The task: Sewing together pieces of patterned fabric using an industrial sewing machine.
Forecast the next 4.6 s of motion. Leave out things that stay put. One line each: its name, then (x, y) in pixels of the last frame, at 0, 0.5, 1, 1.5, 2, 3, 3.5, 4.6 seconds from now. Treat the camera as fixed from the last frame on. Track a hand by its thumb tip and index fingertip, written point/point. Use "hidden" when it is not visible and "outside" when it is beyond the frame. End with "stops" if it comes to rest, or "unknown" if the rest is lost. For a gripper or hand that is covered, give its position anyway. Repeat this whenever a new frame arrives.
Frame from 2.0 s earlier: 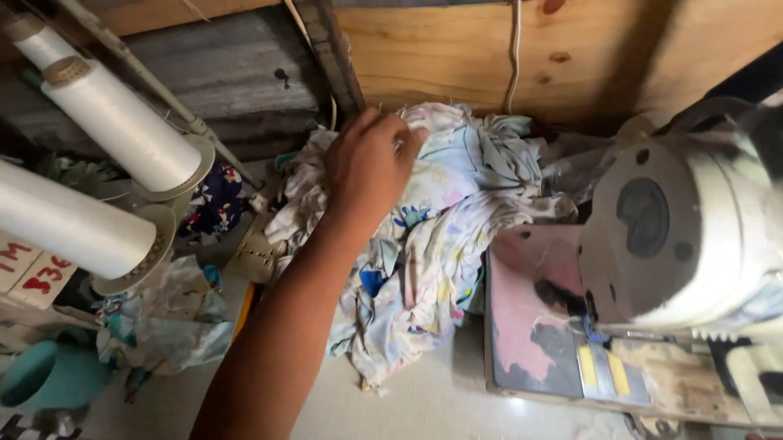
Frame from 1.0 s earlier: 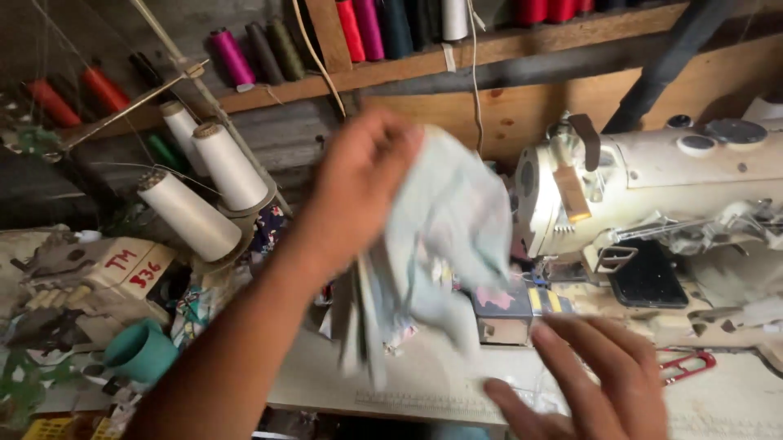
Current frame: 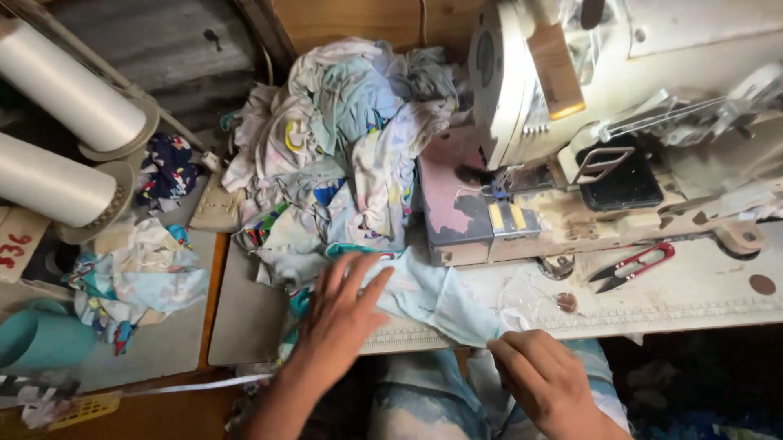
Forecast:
light blue patterned garment with teal cuffs: (410, 293) (390, 296) (380, 289) (376, 288) (365, 286) (415, 288) (398, 299) (403, 301)
red-handled thread snips: (634, 265) (634, 265) (596, 301) (492, 340) (682, 263) stops
left hand: (389, 309)/(394, 275) (471, 338)/(475, 348) (479, 316)/(478, 316) (485, 322)/(482, 322) (488, 326)/(487, 324) (501, 361)/(461, 350) (445, 341)/(441, 351) (455, 355)/(453, 334)
right hand: (498, 357)/(493, 343) (559, 366)/(550, 346) (594, 320)/(584, 308) (516, 328)/(507, 359) (567, 333)/(578, 286) (514, 357)/(515, 359) (505, 351)/(509, 371) (503, 375)/(492, 341)

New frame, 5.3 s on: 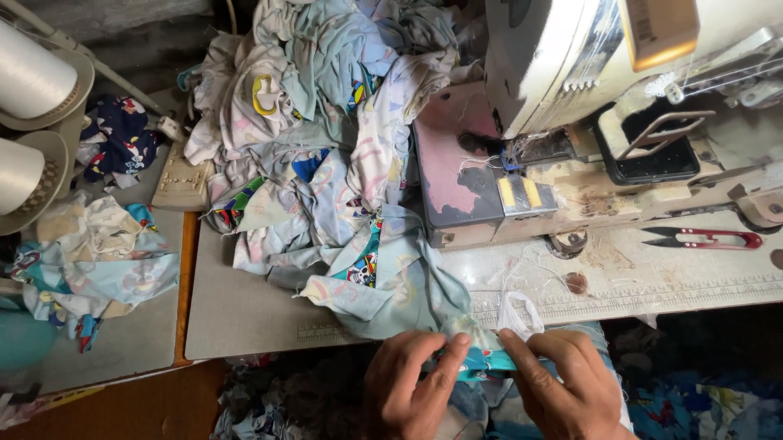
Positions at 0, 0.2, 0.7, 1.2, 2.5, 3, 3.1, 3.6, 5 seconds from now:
light blue patterned garment with teal cuffs: (398, 287) (405, 289) (474, 221) (462, 216) (442, 199) (430, 200) (428, 211) (434, 207) (479, 245)
left hand: (459, 348)/(462, 333) (453, 351)/(457, 342) (487, 140)/(473, 157) (496, 120)/(502, 93) (473, 112)/(464, 100) (475, 144)/(471, 146) (486, 143)/(478, 161) (476, 135)/(474, 133) (516, 226)/(502, 216)
right hand: (514, 360)/(507, 332) (532, 357)/(525, 330) (515, 225)/(509, 257) (521, 233)/(508, 250) (519, 224)/(511, 198) (524, 196)/(516, 185) (515, 194)/(501, 180) (517, 176)/(531, 214) (510, 265)/(498, 277)

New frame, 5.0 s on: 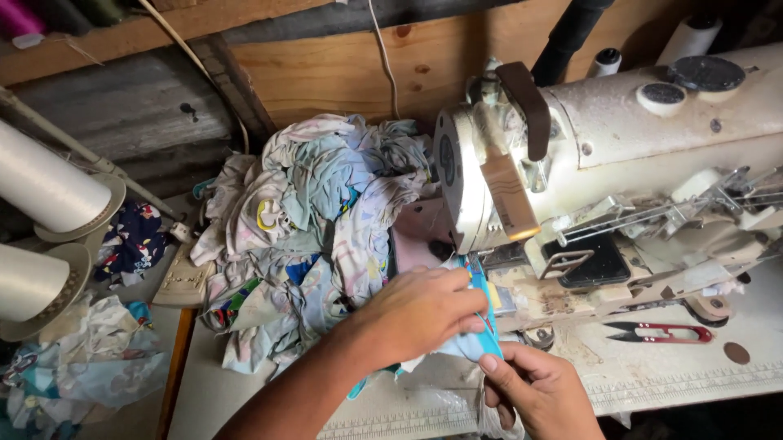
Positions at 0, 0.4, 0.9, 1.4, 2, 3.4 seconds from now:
light blue patterned garment with teal cuffs: (453, 342) (444, 340) (407, 312) (400, 327) (453, 345) (464, 309)
left hand: (481, 326)/(469, 315) (459, 296)/(454, 279) (435, 245)/(433, 250) (435, 254)/(436, 253) (470, 332)/(451, 321) (463, 294)/(443, 298)
right hand: (483, 361)/(473, 372) (487, 397)/(479, 389) (472, 331)/(463, 304) (479, 317)/(479, 320) (478, 382)/(475, 380) (474, 358)/(473, 339)

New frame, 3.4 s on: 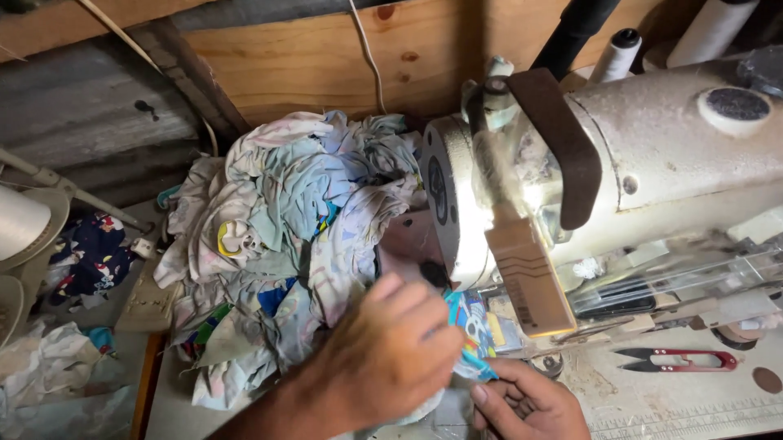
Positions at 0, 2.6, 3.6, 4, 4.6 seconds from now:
light blue patterned garment with teal cuffs: (462, 348) (409, 384) (397, 419) (401, 409) outside
red-handled thread snips: (678, 359) (678, 359) (439, 334) (421, 332) (480, 344)
left hand: (461, 346)/(438, 353) (428, 225)/(423, 221) (359, 355)/(354, 370) (368, 355)/(365, 375) (404, 415)/(390, 426)
right hand: (475, 395)/(473, 372) outside (443, 340)/(451, 310) (422, 339)/(427, 321) (449, 344)/(451, 357)

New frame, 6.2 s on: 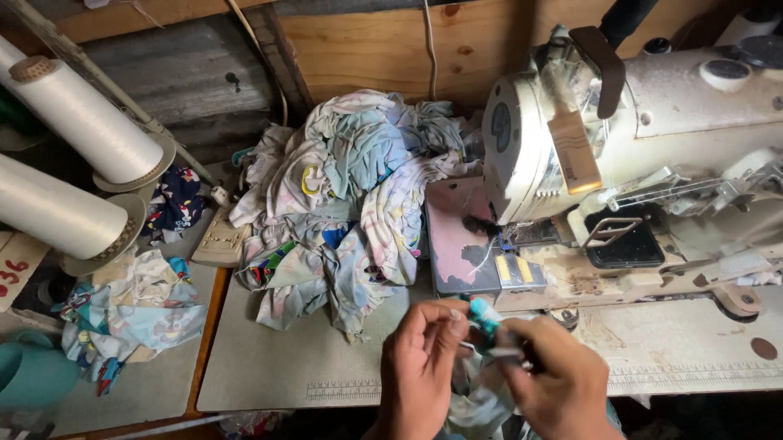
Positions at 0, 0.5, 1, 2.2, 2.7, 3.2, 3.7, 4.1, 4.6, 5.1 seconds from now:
light blue patterned garment with teal cuffs: (480, 379) (481, 384) (494, 379) (414, 359) (423, 372) (415, 379) (421, 376) (418, 375) (415, 367) (424, 372)
red-handled thread snips: (508, 351) (529, 354) (541, 341) (688, 336) (693, 334) (697, 333) (540, 427) outside (609, 384) (676, 339)
left hand: (457, 321)/(460, 323) (458, 316)/(465, 321) (477, 323)/(485, 327) (429, 416)/(431, 431) (450, 412)/(439, 392) outside (493, 432)/(480, 407) outside/(488, 388) outside/(478, 385) outside/(509, 397)
right hand: (509, 356)/(498, 335) (506, 359)/(536, 335) (532, 351)/(547, 341) (493, 372)/(505, 345) unknown

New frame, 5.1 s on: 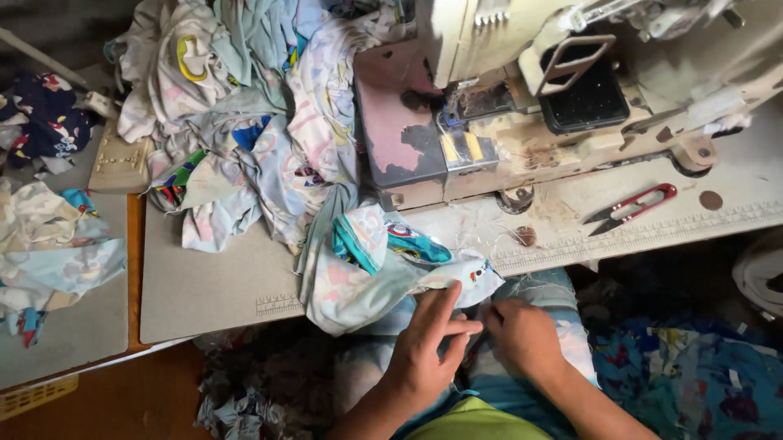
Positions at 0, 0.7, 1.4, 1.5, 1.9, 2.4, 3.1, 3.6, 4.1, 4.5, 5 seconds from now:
light blue patterned garment with teal cuffs: (379, 275) (389, 278) (349, 268) (350, 268) (350, 280) (352, 279) (347, 270) (354, 271) (348, 273) (373, 228) (406, 188)
left hand: (462, 329)/(458, 288) (461, 377)/(463, 324) (402, 287)/(387, 288) (473, 342)/(424, 336) (390, 296)/(393, 310) (436, 341)/(430, 310) (389, 310)/(394, 296) (407, 323)/(409, 303) (393, 323)/(394, 314) (373, 97)/(364, 117) (420, 87)/(422, 69)
right hand: (486, 310)/(498, 325) (482, 345)/(491, 306) (469, 317)/(481, 321) (462, 320)/(482, 321) (479, 300)/(475, 323) (472, 326)/(467, 332) (458, 342)/(448, 316) (456, 331)/(448, 306) (464, 331)/(456, 303) (428, 196)/(425, 229) (462, 181)/(450, 210)

